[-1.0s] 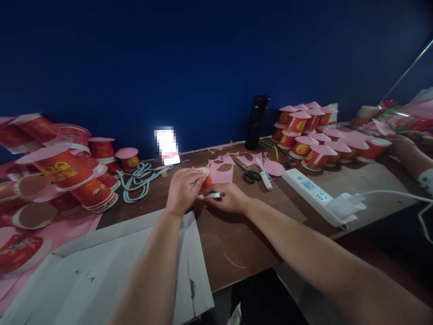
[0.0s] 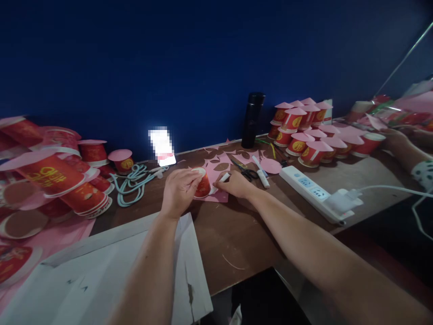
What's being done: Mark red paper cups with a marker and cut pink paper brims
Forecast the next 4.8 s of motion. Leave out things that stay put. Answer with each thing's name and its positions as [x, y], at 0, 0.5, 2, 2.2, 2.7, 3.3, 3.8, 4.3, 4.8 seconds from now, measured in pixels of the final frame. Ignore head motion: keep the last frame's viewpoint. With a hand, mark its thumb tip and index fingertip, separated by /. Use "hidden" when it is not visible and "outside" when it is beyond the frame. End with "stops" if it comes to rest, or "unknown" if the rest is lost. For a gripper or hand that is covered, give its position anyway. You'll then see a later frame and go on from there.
white marker: [223, 178] [225, 173] [217, 162] [214, 162] [202, 163] [187, 167] [194, 161] [202, 154] [211, 147]
left hand: [200, 179]/[204, 176] [200, 179]/[204, 176] [189, 185]/[202, 176] [188, 185]/[202, 176] [185, 185]/[203, 175] [183, 185]/[202, 175] [185, 182]/[201, 176] [187, 181]/[202, 175] [188, 186]/[202, 175]
right hand: [215, 184]/[218, 187] [216, 179]/[223, 185] [209, 166]/[213, 171] [207, 167]/[210, 172] [199, 172]/[203, 174] [192, 176]/[191, 178] [183, 178]/[184, 180] unknown

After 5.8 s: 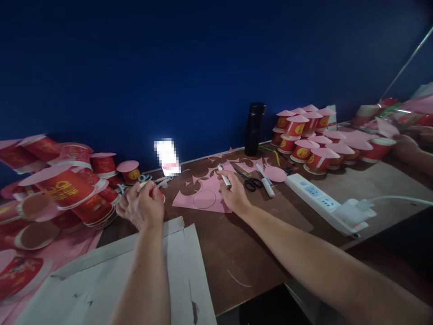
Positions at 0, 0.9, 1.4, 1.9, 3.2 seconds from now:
pink paper sheet: [208, 194] [211, 187] [198, 175] [183, 171] [194, 175]
black-handled scissors: [249, 181] [245, 177] [243, 175] [235, 168] [212, 188]
left hand: [157, 188]/[155, 182] [196, 198]/[192, 198] [188, 188]/[185, 187] [182, 186]/[179, 184] [189, 188]/[188, 186]
right hand: [222, 181]/[218, 173] [237, 174]/[236, 173] [247, 185]/[248, 178] [234, 173]/[232, 167] [214, 195]/[205, 187]

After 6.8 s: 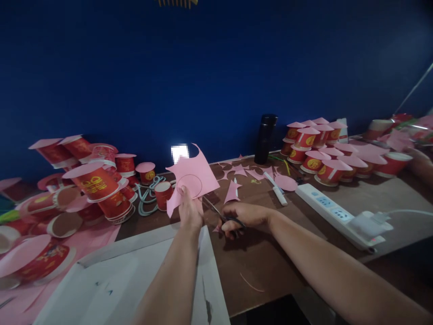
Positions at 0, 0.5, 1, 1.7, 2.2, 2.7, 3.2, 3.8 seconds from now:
black-handled scissors: [225, 218] [217, 208] [218, 204] [220, 199] stops
right hand: [223, 232]/[220, 230] [212, 217]/[212, 213] [212, 209]/[212, 207] [215, 203]/[214, 206] stops

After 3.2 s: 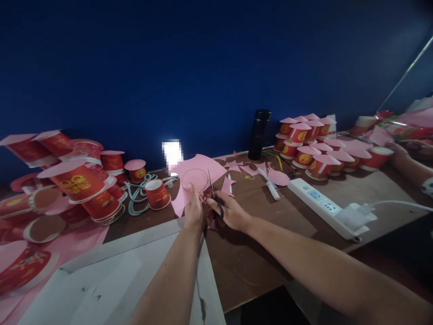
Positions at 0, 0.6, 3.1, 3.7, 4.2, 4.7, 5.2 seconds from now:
left hand: [192, 182]/[207, 195] [192, 183]/[206, 194] [193, 182]/[198, 196] [190, 182]/[197, 199] stops

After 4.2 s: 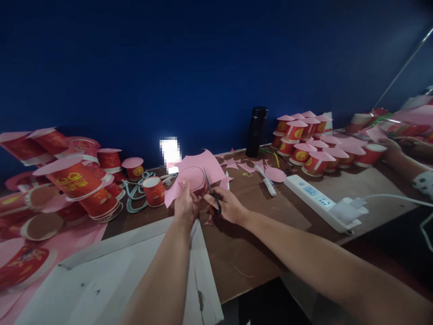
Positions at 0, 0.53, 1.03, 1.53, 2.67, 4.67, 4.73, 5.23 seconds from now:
left hand: [185, 179]/[193, 195] [185, 178]/[192, 196] [187, 178]/[192, 195] [188, 178]/[192, 194] [185, 178]/[194, 184] [196, 184]/[191, 183] [196, 184]/[190, 182] [196, 181]/[197, 188]

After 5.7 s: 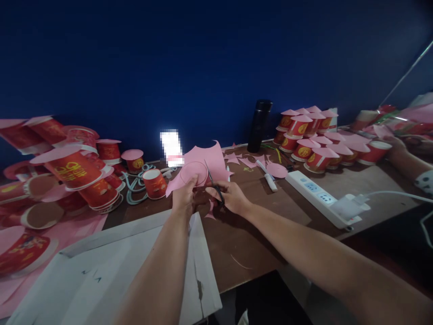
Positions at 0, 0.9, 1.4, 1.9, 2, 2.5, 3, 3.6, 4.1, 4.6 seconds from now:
left hand: [199, 176]/[200, 179] [196, 175]/[195, 178] [196, 175]/[196, 176] [195, 175]/[195, 177] [195, 174]/[196, 177] [194, 173]/[191, 173] [191, 173]/[186, 173] [197, 174]/[194, 177] stops
right hand: [207, 191]/[206, 189] [206, 190]/[209, 196] [206, 191]/[209, 195] [206, 191]/[208, 194] [206, 191]/[208, 194] [207, 191]/[207, 194] [206, 192]/[206, 194] [207, 193]/[211, 200] stops

